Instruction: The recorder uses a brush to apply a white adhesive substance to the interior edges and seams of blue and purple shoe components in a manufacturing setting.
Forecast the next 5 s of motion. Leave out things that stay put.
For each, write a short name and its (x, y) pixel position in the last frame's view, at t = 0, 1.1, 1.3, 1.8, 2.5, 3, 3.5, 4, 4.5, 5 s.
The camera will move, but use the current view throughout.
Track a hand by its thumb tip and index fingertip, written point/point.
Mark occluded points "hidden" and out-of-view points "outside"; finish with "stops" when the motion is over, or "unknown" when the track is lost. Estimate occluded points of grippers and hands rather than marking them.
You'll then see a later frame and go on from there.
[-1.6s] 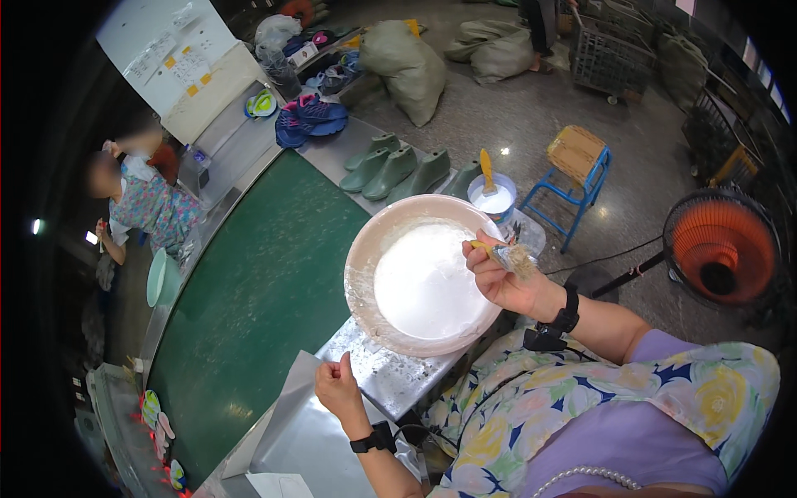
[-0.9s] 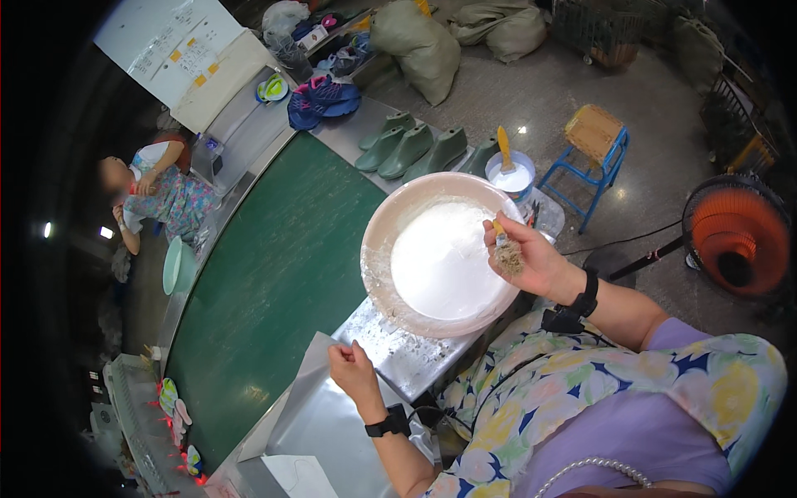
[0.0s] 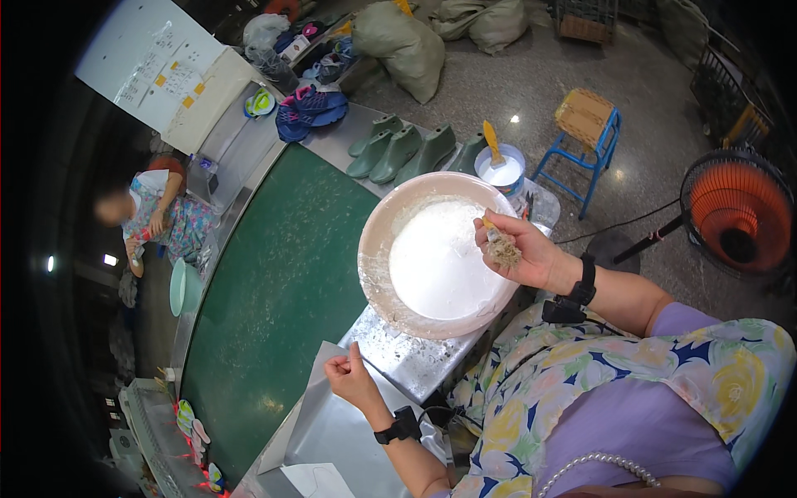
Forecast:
yellow-handled glue brush: (497, 240) (489, 232) (494, 233) (490, 226) (425, 268) (428, 270) (429, 272) (431, 269) (458, 228) (465, 234)
left hand: (349, 349)/(343, 357) (358, 347)/(354, 357) (354, 349)/(353, 358) (351, 349)/(360, 359) (417, 310)/(408, 295) (416, 310)/(407, 296) (411, 312)/(403, 300) (414, 313)/(410, 302) (344, 354)/(337, 363) (337, 360)/(328, 356)
right hand: (491, 213)/(481, 221) (497, 211)/(491, 217) (498, 212)/(489, 218) (497, 212)/(488, 217) (450, 246)/(446, 256) (452, 249)/(448, 258) (450, 252)/(444, 257) (451, 252)/(446, 256) (474, 214)/(470, 213) (479, 215)/(473, 214)

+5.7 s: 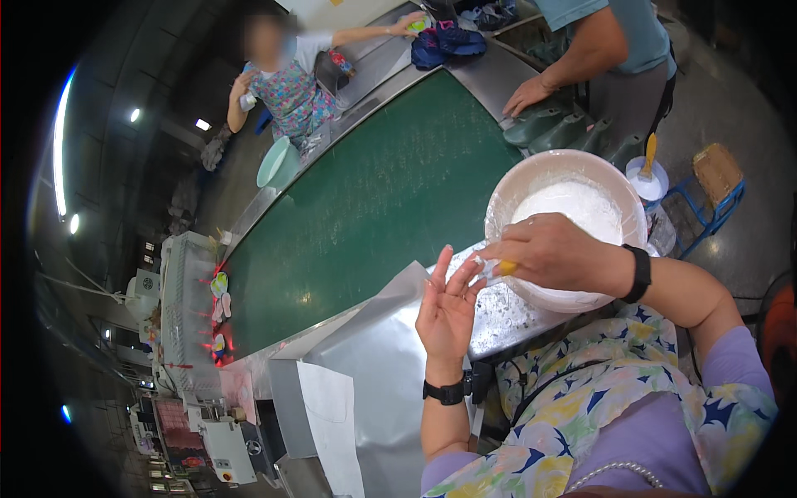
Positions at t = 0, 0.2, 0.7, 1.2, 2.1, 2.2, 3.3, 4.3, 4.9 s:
yellow-handled glue brush: (496, 268) (491, 256) (532, 194) (501, 194) (519, 187) (522, 185) (553, 232) (535, 267) (544, 294)
left hand: (425, 282)/(449, 251) (430, 283)/(456, 251) (452, 278)/(457, 263) (474, 267)/(478, 259) (479, 278)/(483, 271) (476, 276)/(481, 270) (479, 255)/(483, 250) (489, 257)/(494, 251) (497, 276)/(498, 292)
right hand: (507, 271)/(494, 255) (494, 261)/(491, 250) (498, 181)/(519, 192) (513, 201)/(491, 186) (535, 184)/(513, 180) (538, 180)/(516, 177) (512, 205)/(528, 225) (488, 235)/(519, 268) (487, 270)/(521, 301)

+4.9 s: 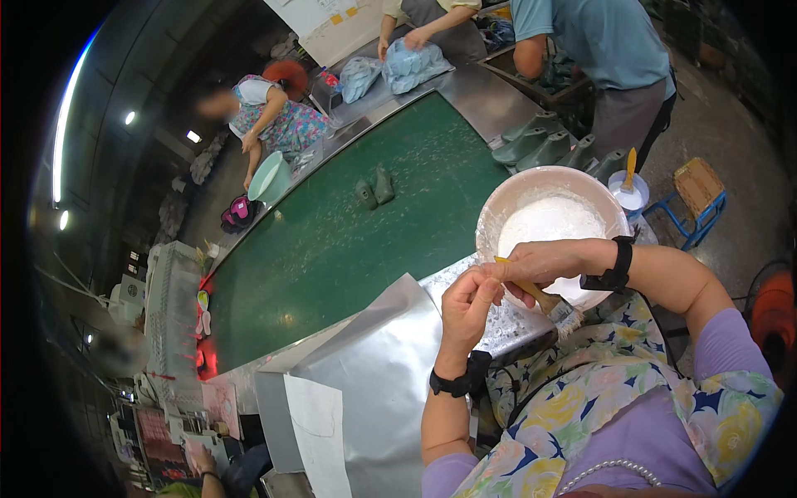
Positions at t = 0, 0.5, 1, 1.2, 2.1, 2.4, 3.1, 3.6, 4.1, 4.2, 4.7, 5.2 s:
yellow-handled glue brush: (538, 293) (537, 292) (538, 261) (491, 229) (487, 241) (495, 217) (495, 203) (473, 203) (494, 186) (493, 182) (501, 188) (464, 208)
left hand: (493, 278)/(494, 294) (494, 271)/(493, 269) (449, 278)/(462, 266) (481, 264)/(496, 258) (526, 270)/(527, 278) (558, 300)/(554, 305) (525, 281)/(522, 278) (528, 264)/(518, 248) (527, 282)/(524, 278) (520, 271)/(515, 264) (533, 278)/(531, 275) (515, 274)/(512, 263)
right hand: (484, 271)/(516, 302) (478, 255)/(514, 291) (485, 245)/(521, 265) (476, 245)/(500, 234) (490, 207)/(486, 223) (512, 182)/(500, 198) (502, 179)/(497, 182) (515, 180)/(492, 186) (512, 175)/(502, 175) (509, 175)/(502, 171) (511, 176)/(506, 174) (506, 184)/(483, 189)

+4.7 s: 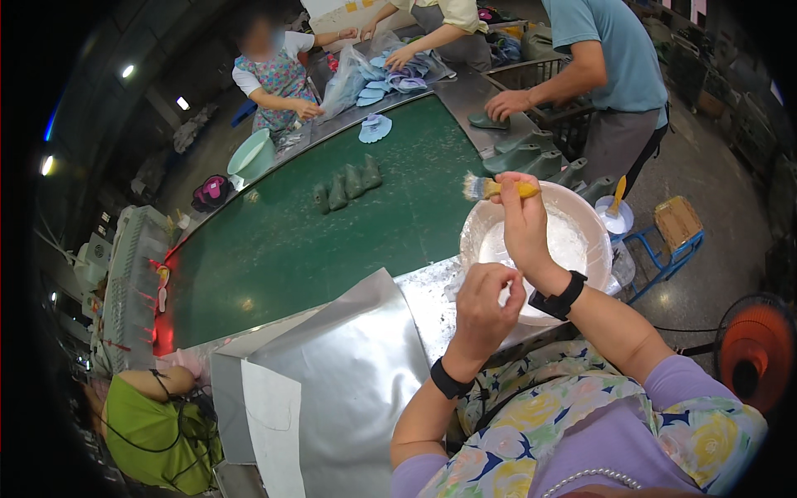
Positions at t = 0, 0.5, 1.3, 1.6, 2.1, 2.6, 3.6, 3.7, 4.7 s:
yellow-handled glue brush: (496, 189) (455, 204) (469, 200) (467, 210) (487, 222) (507, 188) (545, 206) (545, 206) (557, 228)
left hand: (518, 281)/(516, 277) (499, 275)/(499, 263) (502, 289)/(499, 281) (495, 267)/(495, 256) (520, 284)/(521, 279) (519, 282)/(522, 273) (421, 306)/(413, 304) (419, 311)/(411, 309) (386, 263)/(405, 248)
right hand: (508, 178)/(502, 176) (501, 186)/(477, 188) (500, 198)/(481, 192) (497, 204)/(478, 200) (521, 216)/(500, 212) (554, 183)/(532, 181) (570, 193)/(559, 189) (570, 193)/(560, 189) (568, 214)/(569, 214)

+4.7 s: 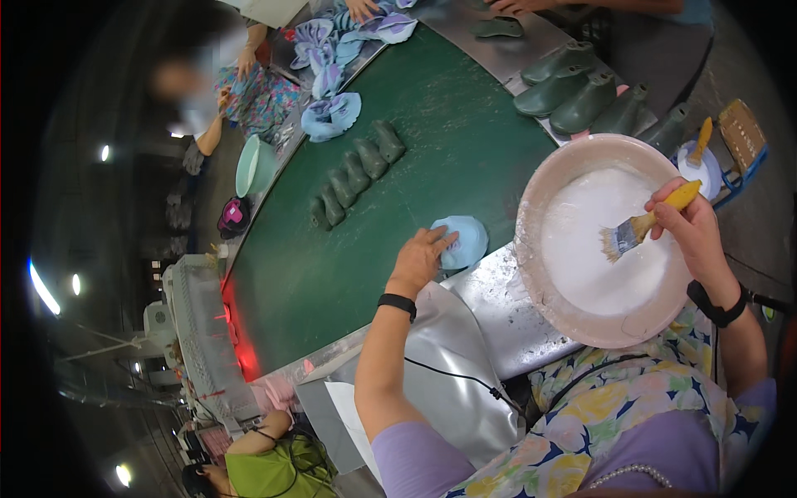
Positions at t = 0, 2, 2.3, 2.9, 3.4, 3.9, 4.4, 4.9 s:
yellow-handled glue brush: (645, 223) (608, 214) (612, 225) (595, 286) (627, 230) (610, 234) (626, 233) (606, 251)
blue and purple shoe upper: (460, 242) (535, 252) (516, 245) (552, 302) (547, 297) (474, 260) (336, 256) (326, 274)
blue and purple shoe upper: hidden hidden hidden (444, 218) (444, 218) (444, 218) (444, 218) (425, 209)
left hand: (437, 257)/(453, 234) (511, 249)/(475, 216) (477, 244)/(445, 218) (514, 260)/(542, 261) (495, 264)/(514, 245) (426, 242)/(431, 228) (335, 283)/(328, 282) (433, 213)/(413, 196)
right hand: (660, 205)/(660, 199) (604, 213)/(600, 207) (611, 227)/(606, 223) (596, 307)/(593, 286) (619, 265)/(617, 243) (612, 243)/(611, 227) (631, 231)/(632, 221) (614, 248)/(617, 238)

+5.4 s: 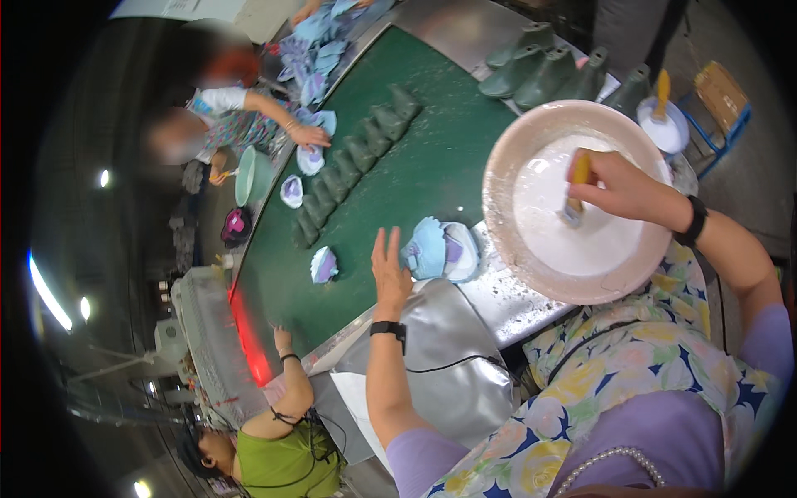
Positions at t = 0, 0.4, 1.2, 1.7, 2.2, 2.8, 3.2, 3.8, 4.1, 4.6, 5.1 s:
yellow-handled glue brush: (577, 189) (560, 230) (570, 142) (586, 152) (547, 180) (544, 165) (516, 177) (580, 183) (573, 169) (582, 189) (531, 244)
blue and purple shoe upper: (426, 248) (406, 231) (499, 198) (475, 198) (513, 237) (498, 223) (438, 224) (326, 259) (314, 268) stops
blue and purple shoe upper: (458, 253) (458, 253) (458, 253) (458, 253) (458, 253) (458, 253) (458, 253) (458, 253) (458, 253) (433, 277) (469, 285)
left hand: (399, 268)/(398, 241) (386, 252)/(384, 239) (475, 219)/(444, 181) (425, 206)/(429, 186) (453, 221)/(489, 212) (444, 208)/(455, 192) (412, 220)/(412, 199) (338, 273)/(334, 276) (359, 246)/(351, 247) (434, 292)/(419, 272) (452, 290)/(452, 267)
right hand: (572, 194)/(577, 187) (563, 249)/(559, 233) (563, 146)/(572, 137) (579, 159)/(577, 155) (543, 213)/(542, 192) (541, 192)/(539, 170) (513, 178)/(517, 161) (581, 168)/(584, 153) (575, 151)/(576, 143) (579, 192)/(586, 182) (547, 256)/(541, 243)

